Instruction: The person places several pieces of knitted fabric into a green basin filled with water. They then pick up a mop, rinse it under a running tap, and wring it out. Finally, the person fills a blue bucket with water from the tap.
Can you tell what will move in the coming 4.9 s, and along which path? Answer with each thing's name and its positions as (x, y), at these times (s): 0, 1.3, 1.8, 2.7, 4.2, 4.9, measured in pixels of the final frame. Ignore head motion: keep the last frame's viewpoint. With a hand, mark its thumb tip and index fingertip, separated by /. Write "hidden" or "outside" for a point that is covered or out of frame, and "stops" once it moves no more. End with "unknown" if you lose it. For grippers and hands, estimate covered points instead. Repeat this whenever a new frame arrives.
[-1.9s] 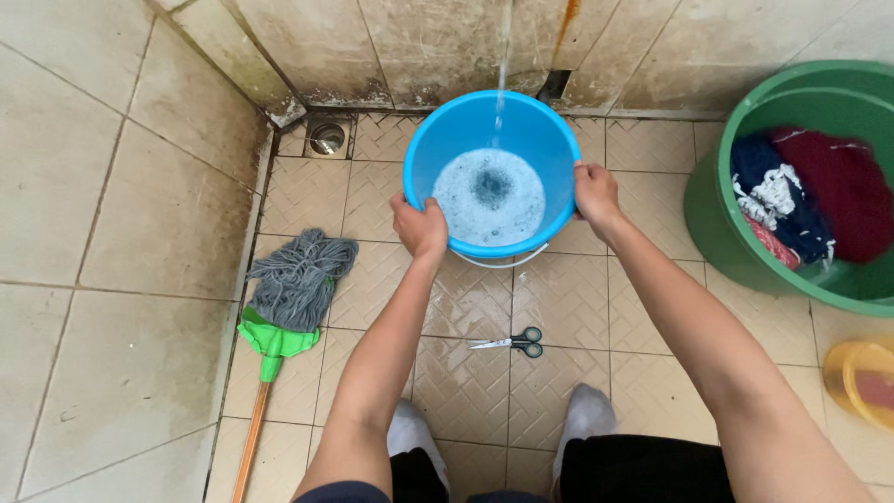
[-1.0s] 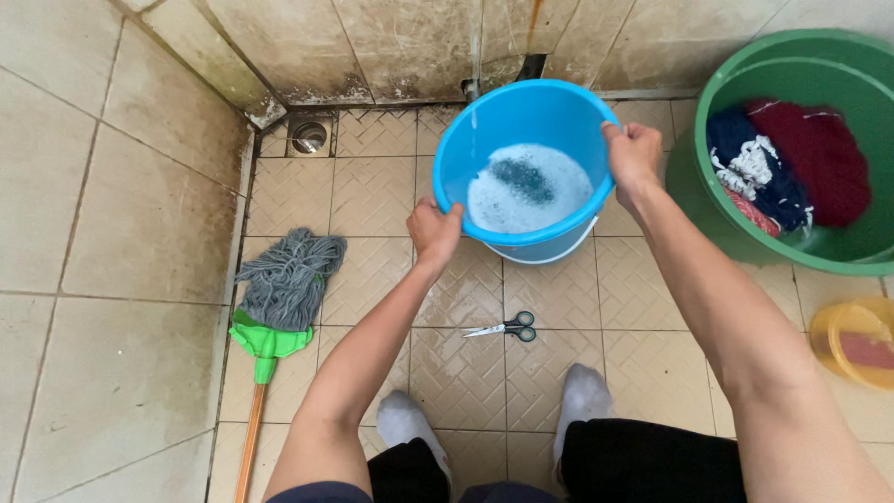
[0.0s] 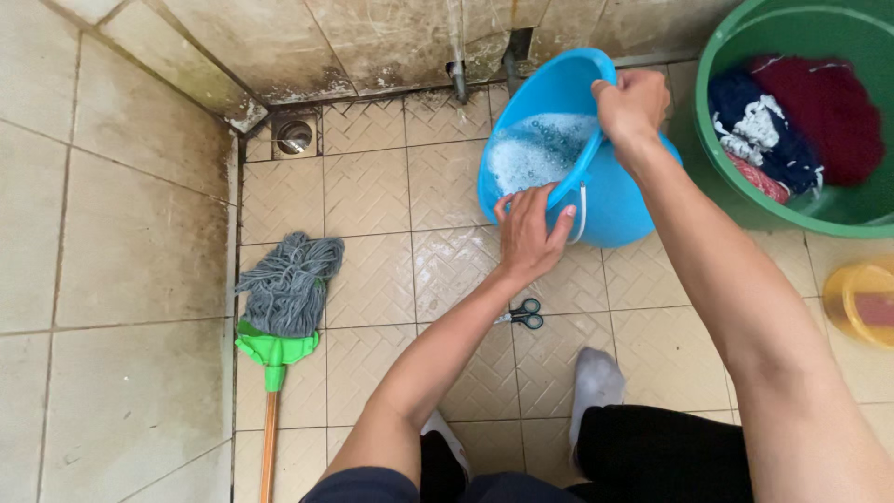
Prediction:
blue plastic bucket: (573, 151) (561, 158) (554, 154) (567, 134) (464, 140) (465, 131)
left hand: (564, 207)/(554, 186) (526, 170)/(511, 152) (516, 167)/(499, 150) (499, 157)/(486, 145) (496, 217)/(494, 205) (444, 123)/(441, 115)
right hand: (599, 84)/(613, 108) (636, 141)/(660, 143) (636, 148)/(650, 158) (655, 97)/(660, 98) (541, 155)/(553, 145) (504, 117)/(503, 97)

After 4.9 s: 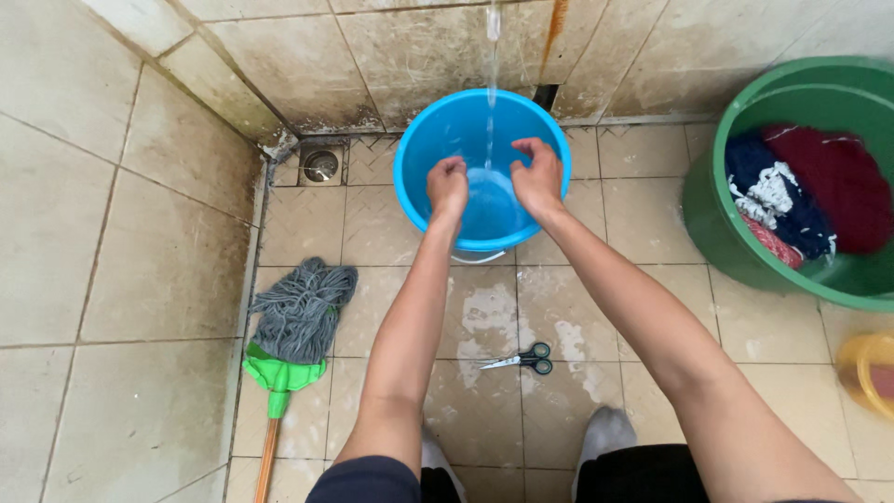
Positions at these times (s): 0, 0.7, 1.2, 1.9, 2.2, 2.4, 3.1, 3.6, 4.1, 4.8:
blue plastic bucket: (482, 172) (493, 167) (476, 158) (455, 173) (473, 153) (491, 173) (478, 153) (459, 153) (473, 163) (472, 160)
left hand: (462, 164)/(460, 157) (412, 183)/(408, 157) (401, 174)/(387, 142) (377, 186)/(370, 150) (396, 171)/(385, 134) (412, 187)/(402, 156) (400, 171)/(386, 134) (382, 159)/(372, 122) (398, 168)/(389, 137) (396, 162)/(390, 128)
right hand: (518, 160)/(518, 142) (570, 140)/(573, 119) (565, 141)/(565, 126) (542, 147)/(545, 137) (563, 126)/(565, 115) (576, 131)/(579, 121) (566, 120)/(571, 109) (548, 137)/(548, 125) (561, 126)/(563, 117) (558, 125)/(559, 113)

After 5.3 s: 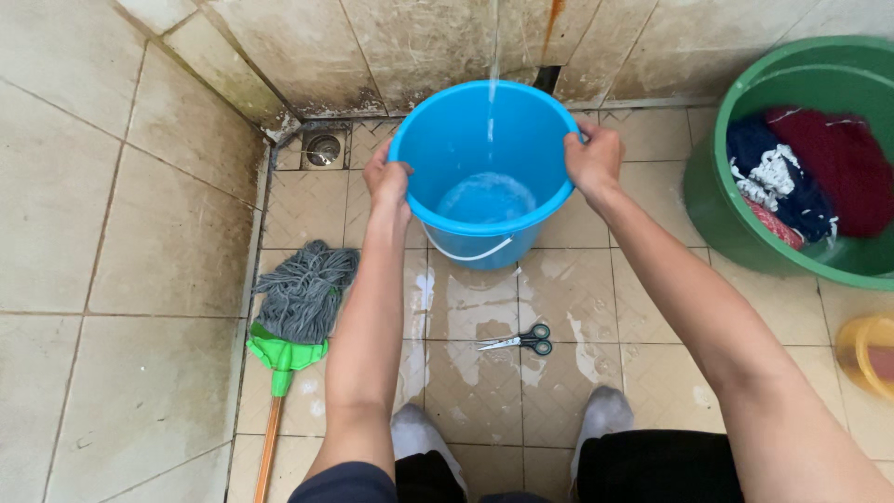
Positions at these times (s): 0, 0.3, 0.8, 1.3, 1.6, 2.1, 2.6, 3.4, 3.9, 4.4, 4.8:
blue plastic bucket: (485, 168) (492, 160) (488, 157) (491, 157) (497, 160) (501, 150) (494, 153) (498, 161) (513, 172) (533, 176) (552, 183)
left hand: (408, 170)/(400, 137) (417, 172)/(407, 138) (414, 169)/(405, 133) (414, 169)/(404, 134) (421, 178)/(412, 144) (424, 170)/(415, 135) (416, 164)/(408, 128) (419, 187)/(409, 151) (484, 178)/(470, 159) (550, 199)/(542, 201) (509, 185)/(505, 203)
right hand: (574, 132)/(574, 120) (578, 126)/(581, 114) (574, 126)/(573, 115) (577, 123)/(579, 111) (583, 123)/(585, 112) (590, 118)/(594, 107) (584, 121)/(586, 114) (577, 121)/(579, 108) (569, 120)/(573, 112) (578, 116)/(583, 110) (627, 156)/(649, 155)

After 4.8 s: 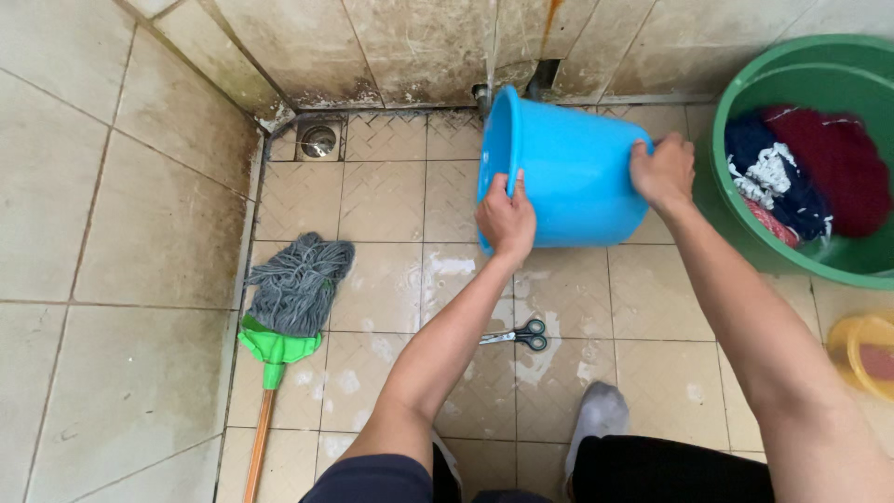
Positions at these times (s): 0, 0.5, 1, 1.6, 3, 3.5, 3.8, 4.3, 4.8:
blue plastic bucket: (563, 172) (571, 150) (547, 143) (467, 147) (472, 164) (465, 181) (455, 153) (482, 161) (475, 157)
left hand: (520, 173)/(515, 193) (487, 178)/(503, 184) (511, 179)/(495, 184) (512, 223)/(513, 216) (388, 172)/(381, 136) (378, 175)/(371, 146) (373, 170)/(355, 123) (400, 193)/(392, 159) (395, 180)/(381, 144)
right hand: (640, 144)/(662, 143) (658, 85)/(662, 82) (637, 102)/(643, 103) (559, 126)/(555, 116) (547, 181)/(564, 131) (540, 187)/(543, 149) (533, 187)/(541, 140) (553, 149)/(556, 104) (553, 168)/(558, 129)

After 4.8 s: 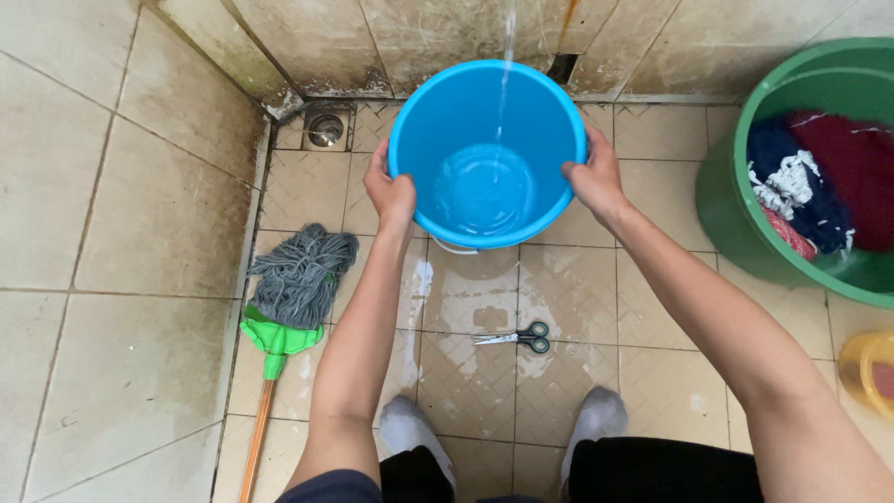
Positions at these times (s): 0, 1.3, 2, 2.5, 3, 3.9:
blue plastic bucket: (486, 154) (499, 161) (503, 160) (575, 152) (624, 143) (645, 128)
left hand: (404, 175)/(391, 138) (421, 178)/(404, 143) (423, 179)/(408, 142) (487, 212)/(480, 189) (527, 218)/(519, 198) (567, 211)/(567, 203)
right hand: (567, 166)/(573, 126) (575, 172)/(582, 136) (580, 165)/(586, 132) (602, 148)/(615, 85) (592, 147)/(606, 83) (547, 161)/(539, 102)

